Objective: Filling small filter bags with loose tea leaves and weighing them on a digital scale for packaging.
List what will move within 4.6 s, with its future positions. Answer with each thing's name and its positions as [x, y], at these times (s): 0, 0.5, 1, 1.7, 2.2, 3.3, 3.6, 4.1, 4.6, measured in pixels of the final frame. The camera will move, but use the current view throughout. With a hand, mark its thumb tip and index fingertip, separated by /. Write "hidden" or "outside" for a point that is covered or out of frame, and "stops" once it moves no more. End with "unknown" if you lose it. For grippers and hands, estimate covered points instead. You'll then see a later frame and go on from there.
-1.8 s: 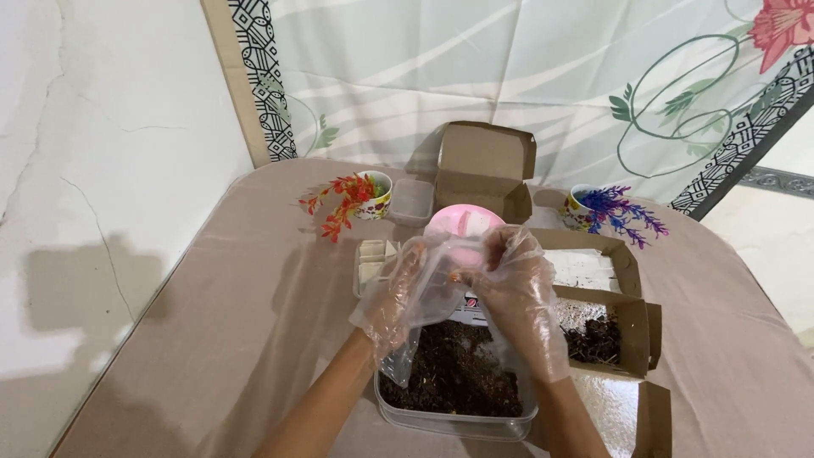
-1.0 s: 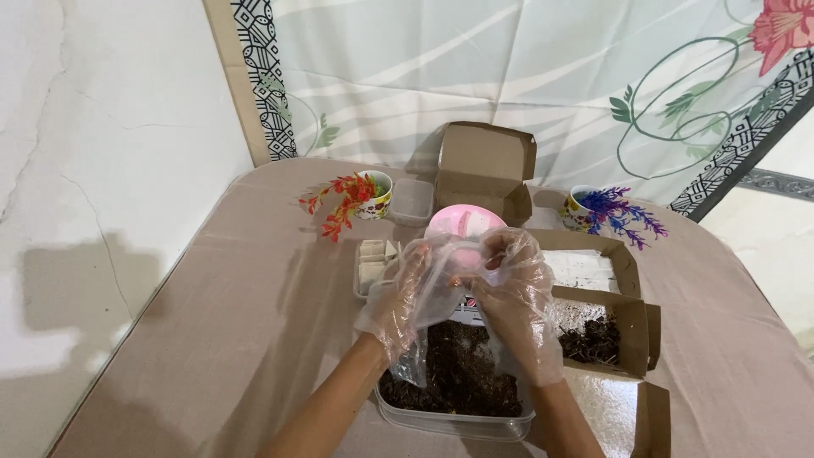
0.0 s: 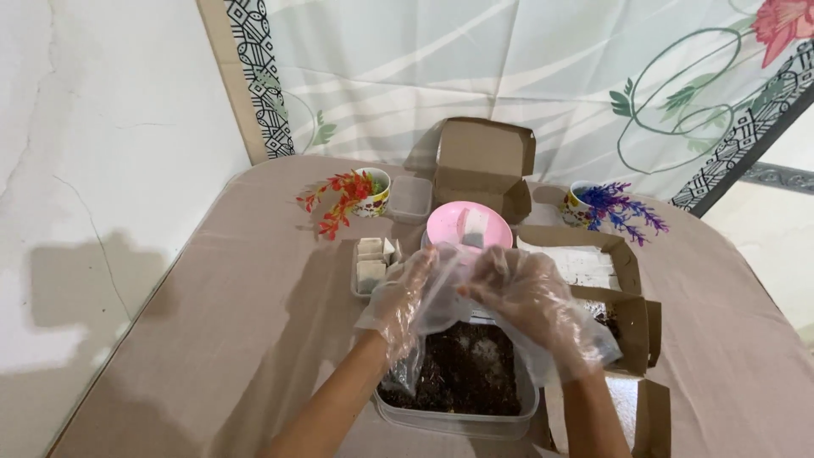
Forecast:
small empty clear plastic container: [440, 288] [450, 282] [455, 282] [441, 276] [464, 321] [475, 271] [396, 246] [334, 259] [333, 266]
clear plastic lid: [446, 285] [455, 280] [461, 279] [450, 279] [500, 322] [480, 278] [398, 255] [335, 269] [333, 278]
left hand: [399, 263]/[430, 247] [418, 277]/[440, 255] [434, 257]/[446, 263] [393, 231]/[444, 238] [456, 284]/[463, 271] [435, 258]/[448, 246] [377, 235]/[403, 237] [348, 235]/[359, 242] [342, 248]/[340, 252]
right hand: [455, 287]/[472, 286] [465, 287]/[469, 275] [483, 278]/[497, 291] [545, 228]/[551, 249] [499, 241]/[505, 246] [491, 250]/[510, 218] [462, 255]/[495, 206] [466, 270]/[469, 251] [463, 269]/[463, 259]

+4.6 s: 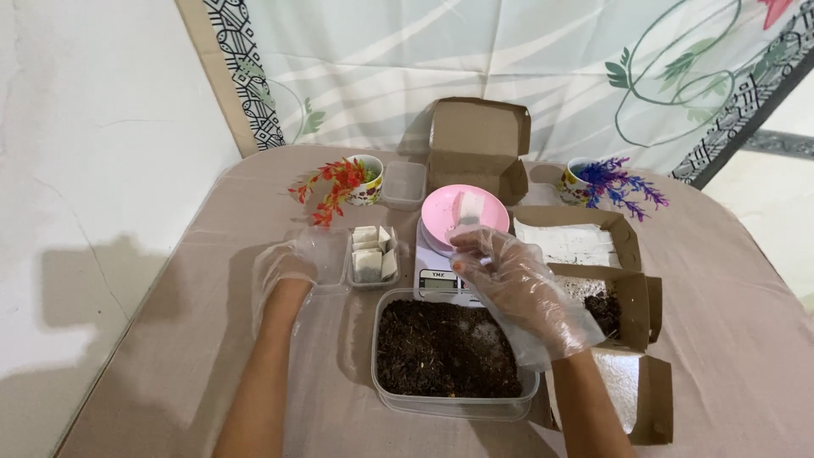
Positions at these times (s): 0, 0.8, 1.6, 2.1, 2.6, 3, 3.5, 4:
small empty clear plastic container: [323, 258] [322, 254] [314, 248] [320, 252] [314, 247] [373, 249] [387, 258] [381, 262]
clear container of white filter bags: [373, 256] [373, 256] [372, 254] [378, 254] [382, 239] [403, 201] [399, 209] [367, 218]
left hand: [331, 240]/[330, 243] [311, 263]/[300, 258] [303, 251]/[289, 257] [304, 254]/[290, 258] [303, 249]/[291, 255] [348, 243]/[342, 245] [376, 259]/[366, 253] [321, 231]/[325, 236]
right hand: [450, 255]/[450, 244] [406, 250]/[406, 242] [393, 269]/[397, 257] [401, 266]/[404, 264] [407, 275]/[421, 273] [434, 231]/[446, 235] [430, 225]/[435, 232] [394, 228]/[397, 236]

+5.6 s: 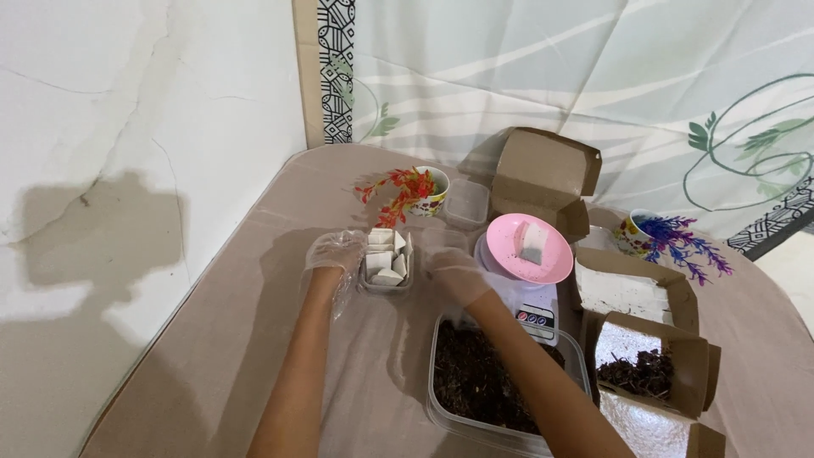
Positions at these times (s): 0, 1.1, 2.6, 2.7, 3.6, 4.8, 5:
small empty clear plastic container: [439, 258] [447, 267] [463, 261] stops
clear container of white filter bags: [385, 260] [395, 259] [411, 260] stops
left hand: [370, 241]/[355, 242] [382, 249]/[360, 242] [531, 290]/[531, 292] [520, 287]/[523, 296] [480, 309]/[486, 318] [483, 309]/[491, 322] [484, 303]/[492, 317]
right hand: [423, 268]/[429, 265] [443, 284]/[450, 282] [579, 316]/[562, 296] [542, 351]/[516, 329] [511, 366]/[489, 347] [662, 341]/[643, 339] [527, 364]/[505, 342]

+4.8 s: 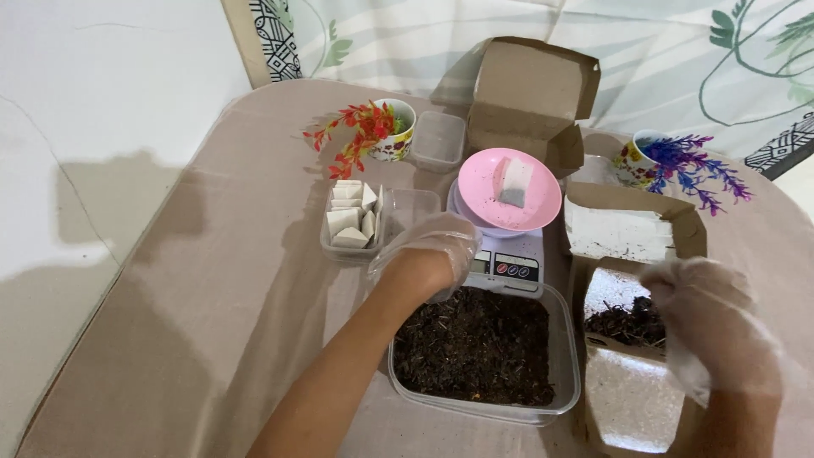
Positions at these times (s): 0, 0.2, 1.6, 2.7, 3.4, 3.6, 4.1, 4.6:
right hand: [651, 287]/[630, 285] [494, 324]/[469, 301] [506, 321]/[485, 311] [474, 333]/[473, 342] [488, 319]/[472, 314] [548, 307]/[540, 306] [564, 338]/[553, 329] [503, 318]/[512, 346]

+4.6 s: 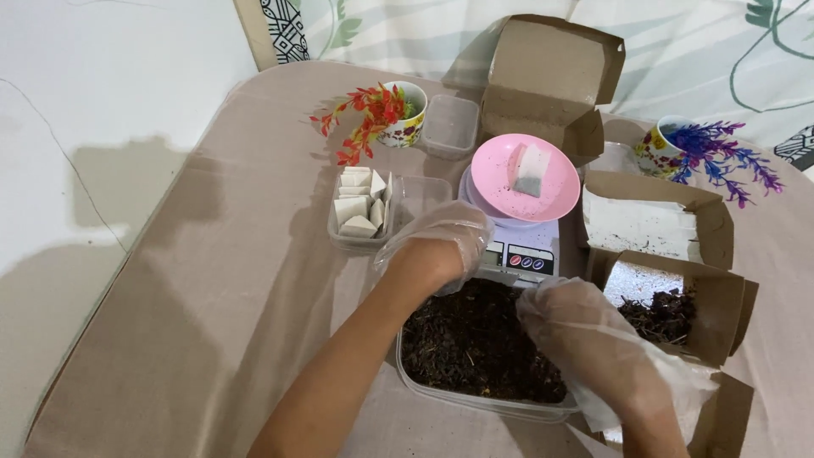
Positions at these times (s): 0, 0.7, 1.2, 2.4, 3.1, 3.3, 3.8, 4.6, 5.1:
right hand: [515, 312]/[524, 341] [491, 312]/[490, 321] [666, 322]/[640, 306] [446, 334]/[431, 345] [468, 338]/[452, 336] [508, 329]/[491, 323] [661, 294]/[653, 288] [502, 312]/[499, 319] [512, 329]/[507, 348]

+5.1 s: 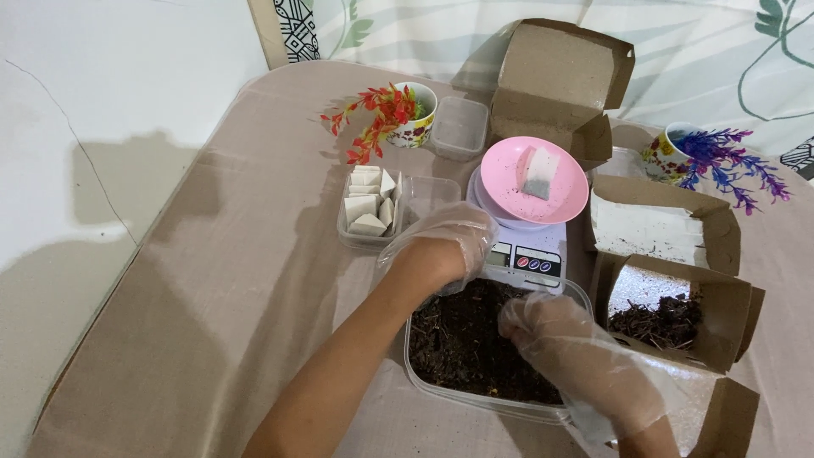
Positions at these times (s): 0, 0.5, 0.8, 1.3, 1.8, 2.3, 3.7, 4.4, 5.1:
right hand: [519, 331]/[514, 349] [537, 334]/[512, 346] [547, 316]/[527, 323] [671, 295]/[658, 299] [524, 326]/[503, 327] [523, 319]/[520, 336] [524, 319]/[512, 324] [535, 324]/[511, 322] [711, 311]/[687, 298]

